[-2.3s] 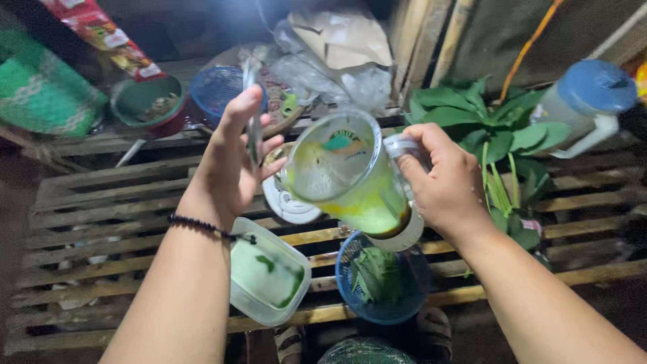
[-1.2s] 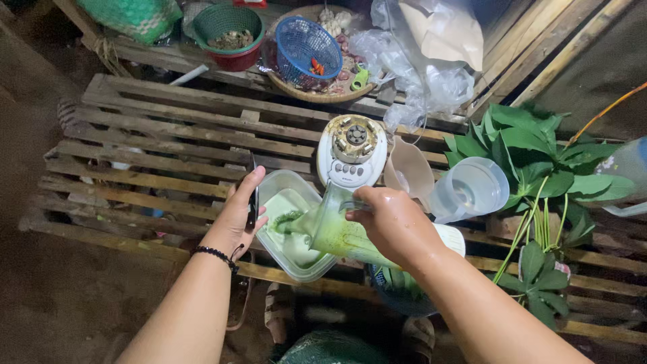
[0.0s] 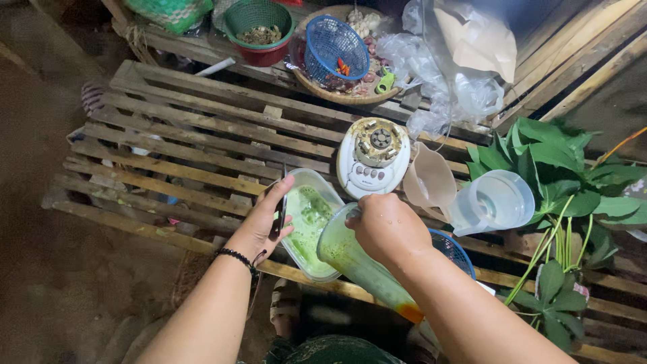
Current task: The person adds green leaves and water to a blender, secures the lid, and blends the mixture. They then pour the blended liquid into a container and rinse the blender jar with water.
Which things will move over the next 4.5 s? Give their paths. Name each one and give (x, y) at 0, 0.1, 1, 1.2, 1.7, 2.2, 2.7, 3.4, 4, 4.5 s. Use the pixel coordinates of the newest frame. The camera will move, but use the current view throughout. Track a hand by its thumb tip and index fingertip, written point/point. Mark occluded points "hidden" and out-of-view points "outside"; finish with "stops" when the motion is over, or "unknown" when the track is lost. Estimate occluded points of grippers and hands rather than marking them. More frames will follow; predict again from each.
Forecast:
clear blender jar: (372, 267) (371, 267) (363, 228) (402, 201) (430, 90) (398, 118) (403, 106) (405, 118) (397, 120) (402, 115)
round blender lid: (280, 205) (281, 205) (280, 174) (296, 183) (323, 148) (315, 163) (368, 157) (375, 140) (368, 148) (372, 151)
left hand: (287, 182)/(282, 185) (287, 184)/(283, 185) (288, 147)/(290, 157) (307, 152)/(319, 167) (323, 112)/(321, 141) (318, 130)/(315, 151) (392, 140)/(380, 134) (399, 127)/(381, 119) (382, 130)/(370, 129) (383, 133)/(371, 129)
right hand: (348, 223)/(362, 221) (348, 222)/(362, 221) (391, 215)/(400, 210) (442, 207)/(442, 203) (457, 124)/(456, 120) (434, 143)/(436, 130) (436, 125)/(444, 109) (440, 149)/(446, 135) (436, 143)/(440, 128) (437, 145)/(442, 132)

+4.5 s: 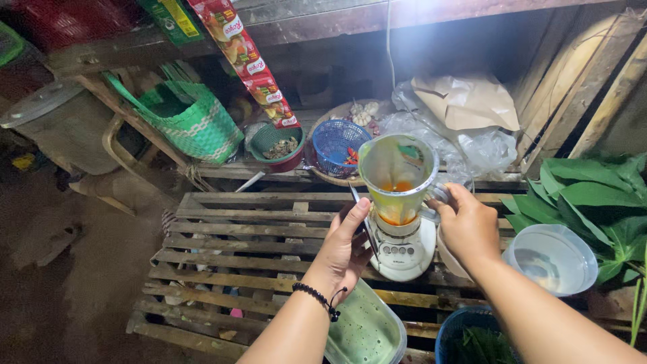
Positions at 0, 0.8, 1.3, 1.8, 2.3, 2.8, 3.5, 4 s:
clear blender jar: (397, 183) (400, 179) (416, 176) (406, 181) (402, 181) (404, 184) stops
round blender lid: (364, 221) (362, 213) (359, 205) (367, 180) (353, 168) (363, 189) (373, 208) (365, 206)
left hand: (362, 205)/(364, 202) (360, 197)/(363, 195) (350, 182)/(362, 189) (356, 149)/(380, 148) (341, 147)/(370, 148) (353, 159)/(381, 157) (358, 176)/(380, 180) (348, 178)/(374, 183)
right hand: (439, 203)/(440, 189) (432, 205)/(441, 191) (438, 205)/(448, 199) (440, 207)/(444, 190) (425, 213)/(437, 200) (450, 201)/(447, 185) (448, 189)/(450, 158) (444, 190)/(448, 168)

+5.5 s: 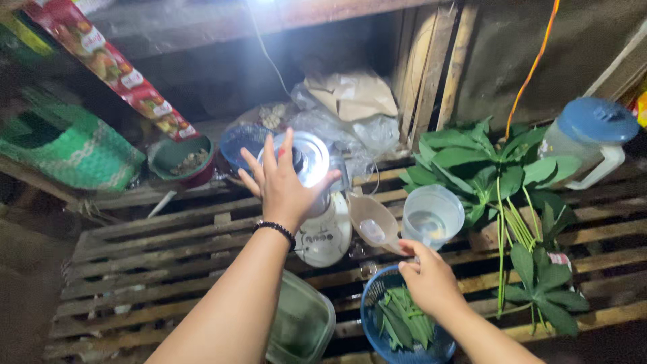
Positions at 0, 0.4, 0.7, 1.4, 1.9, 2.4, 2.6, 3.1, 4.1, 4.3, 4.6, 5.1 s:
round blender lid: (295, 159) (280, 175) stops
clear rectangular plastic container: (294, 320) (294, 320) (294, 320) (294, 320) (256, 281) (218, 251) (217, 250) (212, 268) stops
blue plastic basket of cut leaves: (407, 317) (407, 317) (407, 317) (405, 311) (351, 305) (288, 292) (277, 293) (262, 309) stops
left hand: (338, 178)/(289, 131) (370, 237)/(356, 185) (361, 290)/(352, 255) (305, 325)/(320, 329) (263, 329)/(272, 325) (229, 288)/(236, 282) (225, 285)/(234, 281) (228, 268)/(174, 265) (414, 205)/(378, 157) (452, 185)/(441, 126) (502, 117)/(501, 50) (592, 104)/(594, 34)
right hand: (402, 264)/(402, 241) (421, 292)/(420, 271) (449, 321)/(460, 296) (446, 336)/(450, 316) (392, 318)/(392, 302) (325, 303)/(326, 290) (314, 304)/(316, 291) (313, 291)/(320, 262) (474, 233)/(477, 195) (501, 208)/(502, 159) (582, 121)/(568, 75) outside

